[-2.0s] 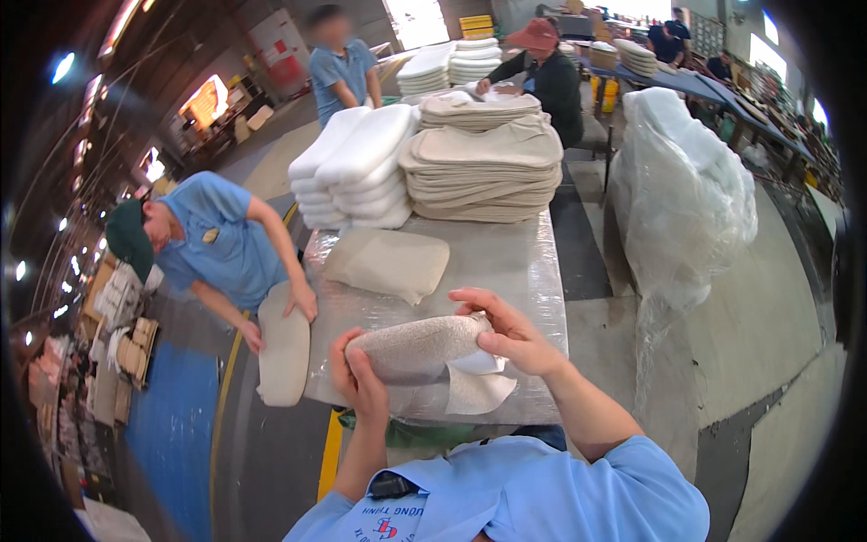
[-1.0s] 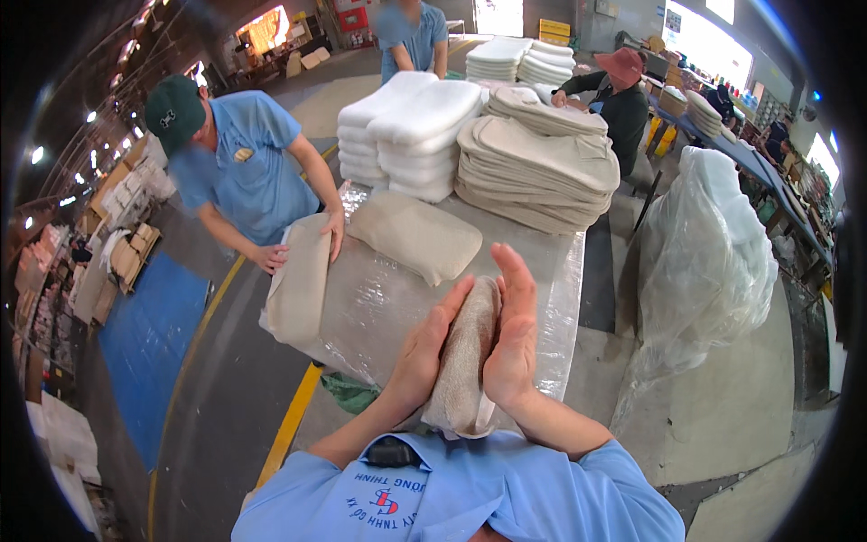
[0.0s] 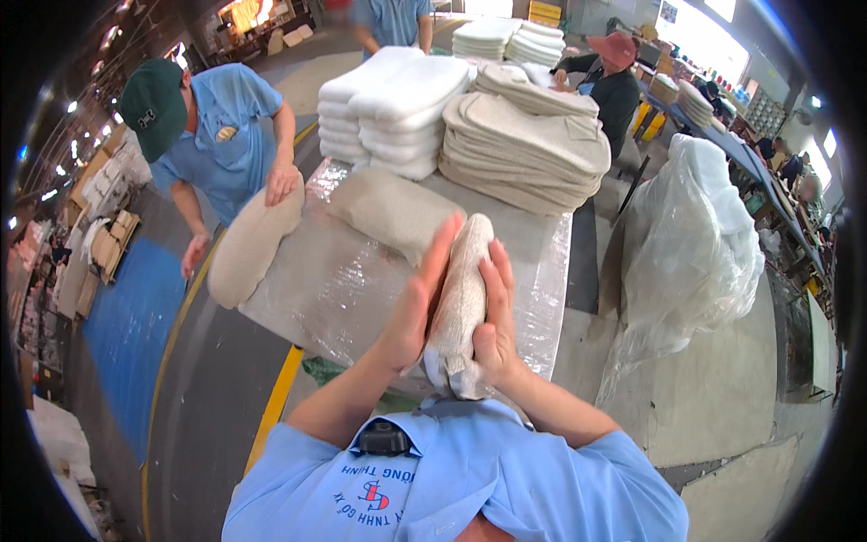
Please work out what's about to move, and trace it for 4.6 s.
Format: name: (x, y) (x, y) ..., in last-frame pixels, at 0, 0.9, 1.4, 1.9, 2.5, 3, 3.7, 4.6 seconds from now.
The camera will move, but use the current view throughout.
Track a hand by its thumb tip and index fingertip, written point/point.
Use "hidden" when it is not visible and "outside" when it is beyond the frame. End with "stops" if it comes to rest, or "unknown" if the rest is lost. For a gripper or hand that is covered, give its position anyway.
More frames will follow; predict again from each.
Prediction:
padded seat panel in beige fabric cover: (461, 305) (495, 351) (510, 331) (517, 317) (523, 303) (528, 297) (526, 301) (521, 269)
left hand: (414, 289)/(452, 229) (525, 256)/(527, 251) (528, 254)/(534, 246) (525, 249)/(524, 250) (524, 258)/(534, 241) (528, 258)/(532, 248) (528, 261)/(525, 255) (529, 196)/(531, 199)
right hand: (482, 330)/(479, 258) (537, 285)/(531, 278) (537, 266)/(536, 258) (538, 259)/(535, 255) (543, 264)/(544, 258) (567, 247)/(542, 243) (520, 239)/(522, 254) (557, 196)/(548, 192)

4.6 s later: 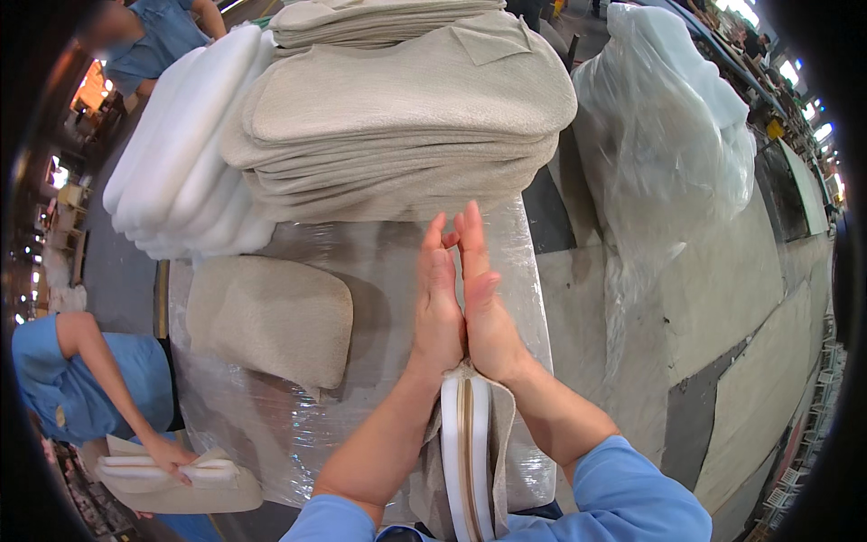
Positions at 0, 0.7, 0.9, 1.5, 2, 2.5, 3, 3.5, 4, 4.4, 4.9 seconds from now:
padded seat panel in beige fabric cover: (466, 436) (469, 440) (469, 442) (460, 445) (442, 448) (445, 446) (445, 434) (446, 440) (454, 432) (460, 432) (450, 431)
left hand: (433, 248)/(441, 221) (457, 367)/(461, 313) (452, 356)/(468, 321) (444, 354)/(451, 343) (435, 369)/(437, 359) (445, 373)/(456, 366) (444, 378)/(449, 383) (441, 376)/(455, 377) (436, 355)/(438, 312) (449, 335)/(451, 323) (437, 345)/(435, 341)
right hand: (497, 275)/(471, 209) (484, 368)/(486, 345) (487, 350)/(485, 345) (458, 373)/(456, 364) (438, 392)/(443, 383) (505, 364)/(482, 353) (434, 330)/(414, 343) (408, 323)/(410, 346) (454, 381)/(468, 324) (469, 344)/(465, 330) (451, 375)/(444, 356)

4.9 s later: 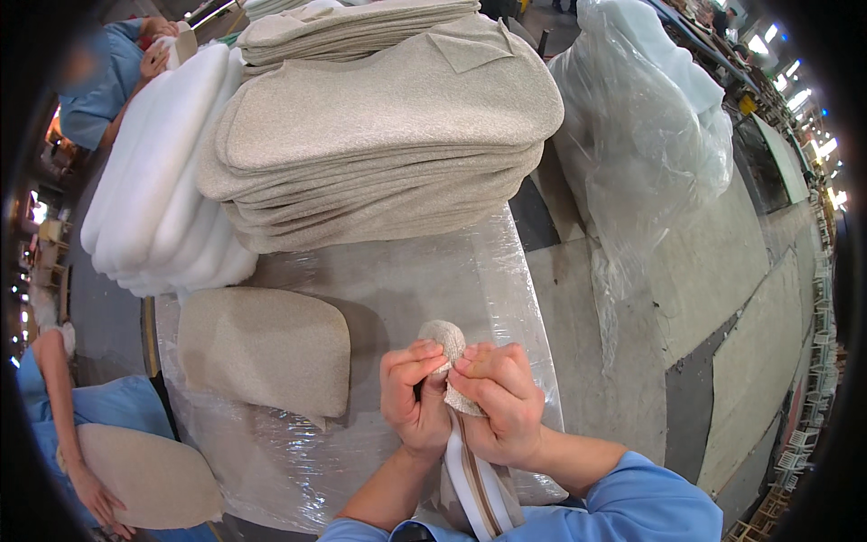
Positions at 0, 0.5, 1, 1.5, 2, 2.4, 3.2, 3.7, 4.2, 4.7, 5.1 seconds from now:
padded seat panel in beige fabric cover: (467, 450) (471, 445) (474, 452) (483, 430) (456, 426) (455, 452) (445, 467) (431, 475) (420, 485) (411, 501) (416, 498)
left hand: (443, 366)/(442, 363) (441, 367)/(439, 367) (434, 372)/(433, 368) (421, 510)/(423, 497) outside/(381, 526) outside/(329, 534) (325, 381)/(359, 364) (291, 357)/(312, 317) (287, 346)/(295, 317) (365, 491)/(344, 429) (371, 473)/(344, 439)
right hand: (462, 395)/(453, 378) (501, 377)/(475, 381) (419, 346)/(408, 345) (448, 286)/(449, 297) (503, 235)/(495, 244) (582, 330)/(550, 329) (367, 305)/(348, 307) (299, 336)/(278, 332) (316, 379)/(291, 334) (322, 420)/(302, 362) (357, 434)/(340, 401)

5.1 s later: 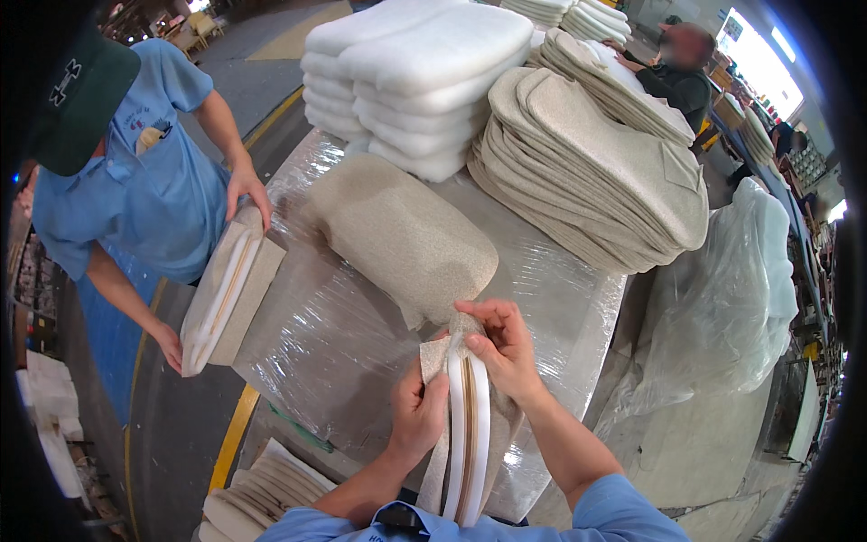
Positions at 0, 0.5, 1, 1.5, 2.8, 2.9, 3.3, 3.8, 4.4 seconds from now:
padded seat panel in beige fabric cover: (466, 423) (471, 419) (471, 413) (478, 404) (479, 416) (476, 415) (478, 404) (483, 416) (480, 428)
left hand: (450, 377)/(446, 338) (448, 347)/(452, 333) (456, 346)/(461, 340) (471, 351)/(472, 344) (496, 314)/(512, 314) (494, 317)/(510, 319) (503, 314)/(509, 321) (492, 312)/(504, 304) (399, 313)/(414, 308)
right hand: (467, 339)/(473, 307) (469, 341)/(477, 328) (473, 338)/(478, 335) (479, 343)/(485, 341) (480, 362)/(489, 362) (478, 363)/(487, 362) (491, 350)/(488, 349) (490, 336)/(486, 333) (568, 489)/(548, 471)

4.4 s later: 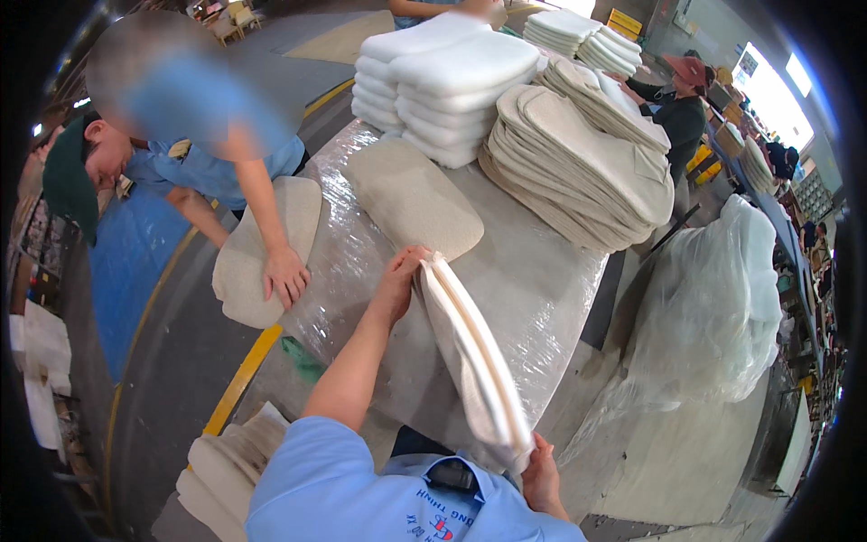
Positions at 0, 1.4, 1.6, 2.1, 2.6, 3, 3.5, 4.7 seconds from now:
padded seat panel in beige fabric cover: (474, 363) (471, 356) (480, 343) (499, 337) (507, 332) (512, 331) (513, 328) (510, 307)
left hand: (421, 253)/(432, 253) (495, 287)/(499, 265) (513, 268)/(519, 251) (528, 263)/(539, 252) (530, 273)/(540, 265) (532, 273)/(538, 270) (530, 280)/(541, 274) (519, 277)/(523, 287)
right hand: (550, 441)/(532, 427) (535, 249)/(515, 259) (530, 271)/(526, 264) (532, 276)/(536, 288) (536, 281)/(531, 290) (531, 279)/(534, 283) (519, 290)/(530, 290) (530, 252)/(522, 264)

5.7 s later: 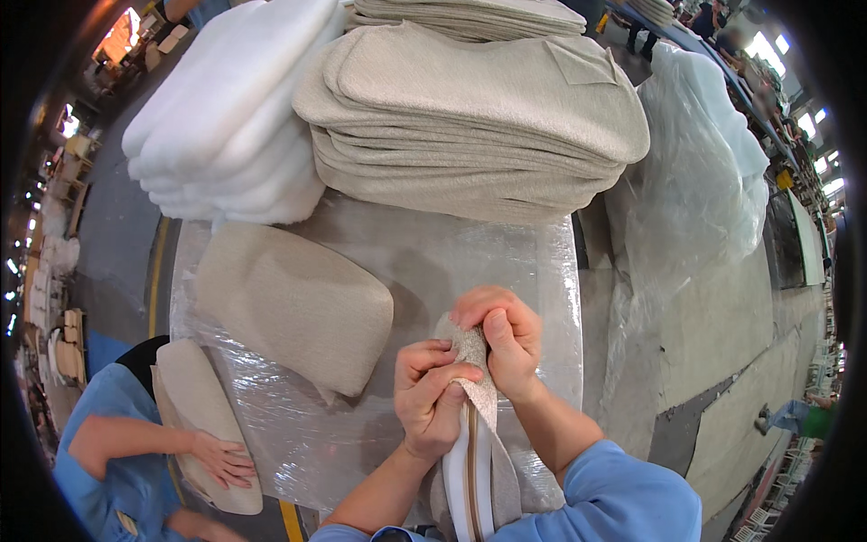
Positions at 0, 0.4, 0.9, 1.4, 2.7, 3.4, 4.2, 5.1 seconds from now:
padded seat panel in beige fabric cover: (474, 444) (478, 434) (464, 433) (466, 437) (464, 455) (445, 431) (514, 419) (540, 512)
left hand: (464, 381)/(476, 374) (480, 379)/(487, 370) (392, 228)/(418, 223) (414, 246)/(439, 219) (446, 351)/(448, 331) (389, 373)/(401, 346) (463, 413)/(480, 279) (541, 540)/(526, 309)
right hand: (494, 312)/(466, 315) (484, 300)/(458, 303) (518, 250)/(467, 226) (453, 269)/(455, 203) (462, 358)/(461, 349) (446, 282)/(409, 293) (698, 280)/(565, 155) (698, 508)/(690, 321)

